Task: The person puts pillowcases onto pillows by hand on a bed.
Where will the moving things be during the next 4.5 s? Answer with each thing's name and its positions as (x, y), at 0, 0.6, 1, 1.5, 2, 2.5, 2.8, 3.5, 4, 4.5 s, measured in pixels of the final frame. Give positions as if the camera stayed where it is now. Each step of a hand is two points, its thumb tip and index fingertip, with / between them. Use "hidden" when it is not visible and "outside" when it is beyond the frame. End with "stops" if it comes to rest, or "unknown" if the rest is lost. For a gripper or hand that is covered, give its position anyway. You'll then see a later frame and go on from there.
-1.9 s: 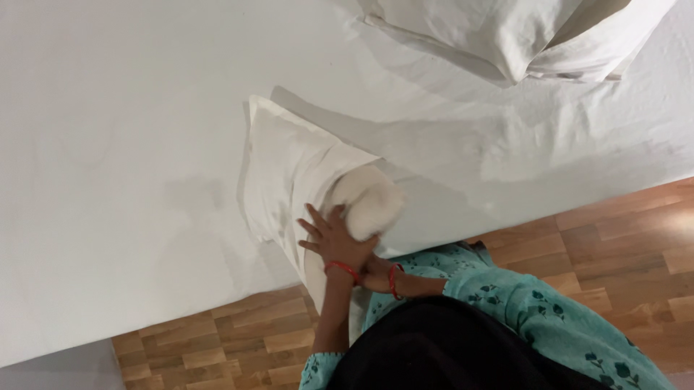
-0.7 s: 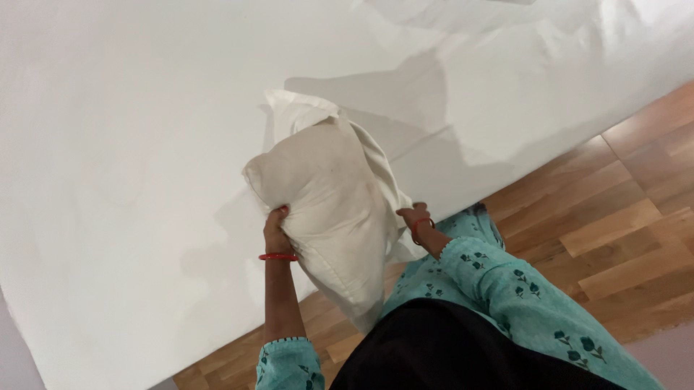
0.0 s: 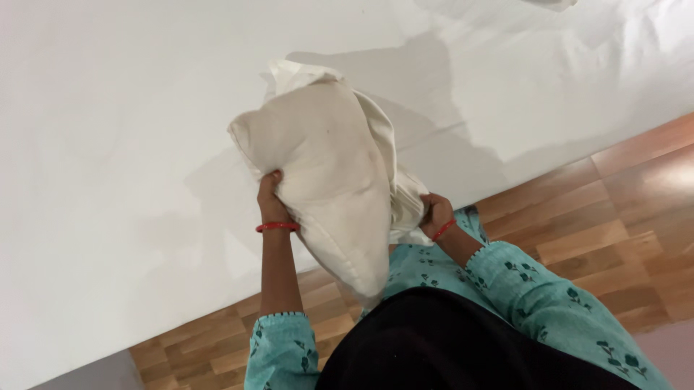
white pillowcase: (377, 141) (350, 148) (345, 148) (314, 163) (330, 157) (339, 151) (352, 159) (353, 166) (340, 171) (349, 172)
beige pillow insert: (320, 179) (358, 179) (355, 169) (342, 139) (361, 123) (393, 131) (410, 133) (401, 136) (393, 139) (400, 158)
left hand: (276, 175)/(284, 169) (329, 172)/(325, 164) (322, 151)/(319, 155) (295, 114)/(300, 123) (352, 115)/(337, 126) (409, 160)/(385, 139) (426, 172)/(401, 149) (430, 173)/(414, 148) (436, 174)/(436, 147) (438, 153)/(442, 141)
right hand: (422, 194)/(411, 191) (429, 163)/(416, 166) (426, 166)/(416, 148) (440, 223)/(448, 209) (448, 192)/(439, 155) (413, 139)/(420, 104) (449, 123)/(457, 99) (386, 166)/(380, 144) (444, 143)/(431, 135) (409, 140)/(401, 137)

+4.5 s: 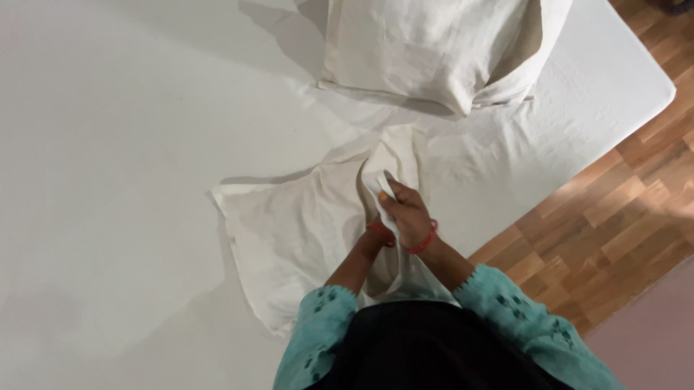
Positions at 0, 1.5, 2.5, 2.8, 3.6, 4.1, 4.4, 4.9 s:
white pillowcase: (327, 233) (340, 208) (330, 212) (329, 215) (318, 224) (318, 231) stops
beige pillow insert: (369, 211) hidden (384, 209) (387, 208) hidden hidden hidden hidden
left hand: (402, 201)/(402, 189) (390, 255)/(384, 234) (380, 250)/(370, 241) (395, 243)/(370, 238) (382, 262)/(383, 254) (385, 270)/(378, 263) (385, 273)/(379, 266) (393, 267)/(386, 264)
right hand: (381, 195)/(372, 193) (364, 180)/(373, 156) (414, 241)/(412, 237) (395, 244)/(402, 241) (382, 277)/(375, 271) (390, 242)/(390, 236) (372, 225)/(383, 218) (388, 221)/(389, 220)

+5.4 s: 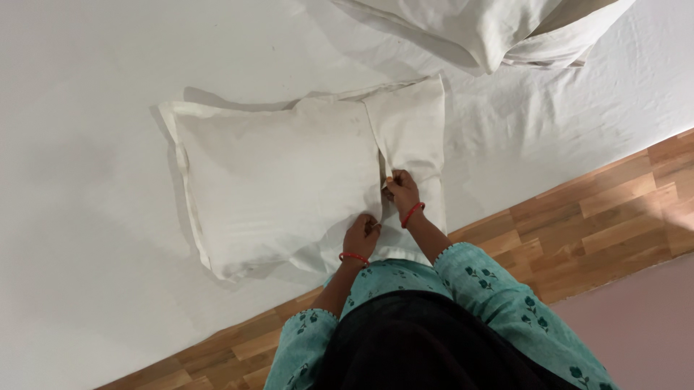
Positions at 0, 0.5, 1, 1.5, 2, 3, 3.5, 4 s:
white pillowcase: (312, 182) (306, 182) (303, 174) (315, 180) (312, 182) (303, 182) (316, 184) (327, 185)
beige pillow insert: (383, 173) (376, 192) (370, 193) (366, 194) (367, 202) (367, 207) (361, 156) hidden
left hand: (378, 226)/(374, 223) (365, 218)/(362, 219) (362, 220)/(360, 220) (362, 227)/(360, 226) (365, 232)/(360, 225) (360, 190)/(363, 174) (357, 178)/(353, 138) (362, 170)/(363, 134)
right hand: (388, 178)/(390, 179) (380, 190)/(392, 181) (370, 233)/(380, 232) (367, 238)/(370, 233) (385, 221)/(382, 218) (368, 173)/(367, 162) (372, 178)/(371, 155) (359, 177)/(356, 155)

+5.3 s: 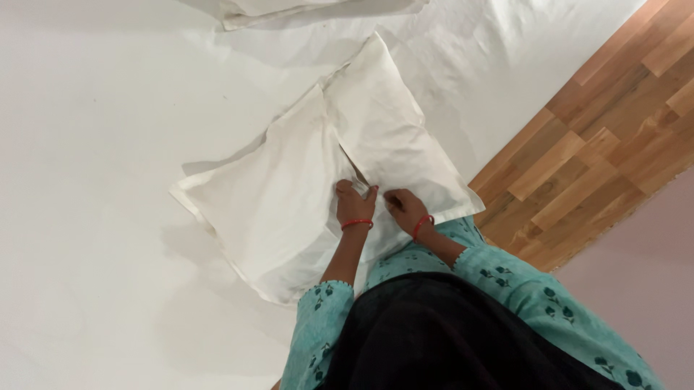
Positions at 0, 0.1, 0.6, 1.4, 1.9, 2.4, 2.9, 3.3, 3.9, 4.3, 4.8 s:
white pillowcase: (325, 182) (327, 181) (327, 184) (341, 186) (331, 175) (336, 173) (339, 170) (341, 169) (328, 173) (332, 177) (338, 160)
left hand: (376, 189)/(350, 186) (367, 187)/(351, 179) (367, 185)/(363, 177) (357, 177)/(356, 163) (393, 213)/(386, 193) (380, 233)/(376, 221) (359, 266)/(355, 257) (359, 270)/(354, 260) (351, 252)/(335, 226) (351, 253)/(338, 229) (373, 204)/(367, 179)
right hand: (392, 205)/(390, 195) (388, 206)/(382, 193) (389, 197)/(384, 191) (406, 181)/(420, 152) (398, 190)/(389, 172) (399, 188)/(385, 166) (382, 169)/(389, 161) (386, 156)/(388, 154) (402, 197)/(410, 190) (407, 210)/(415, 204) (418, 149)/(424, 132)

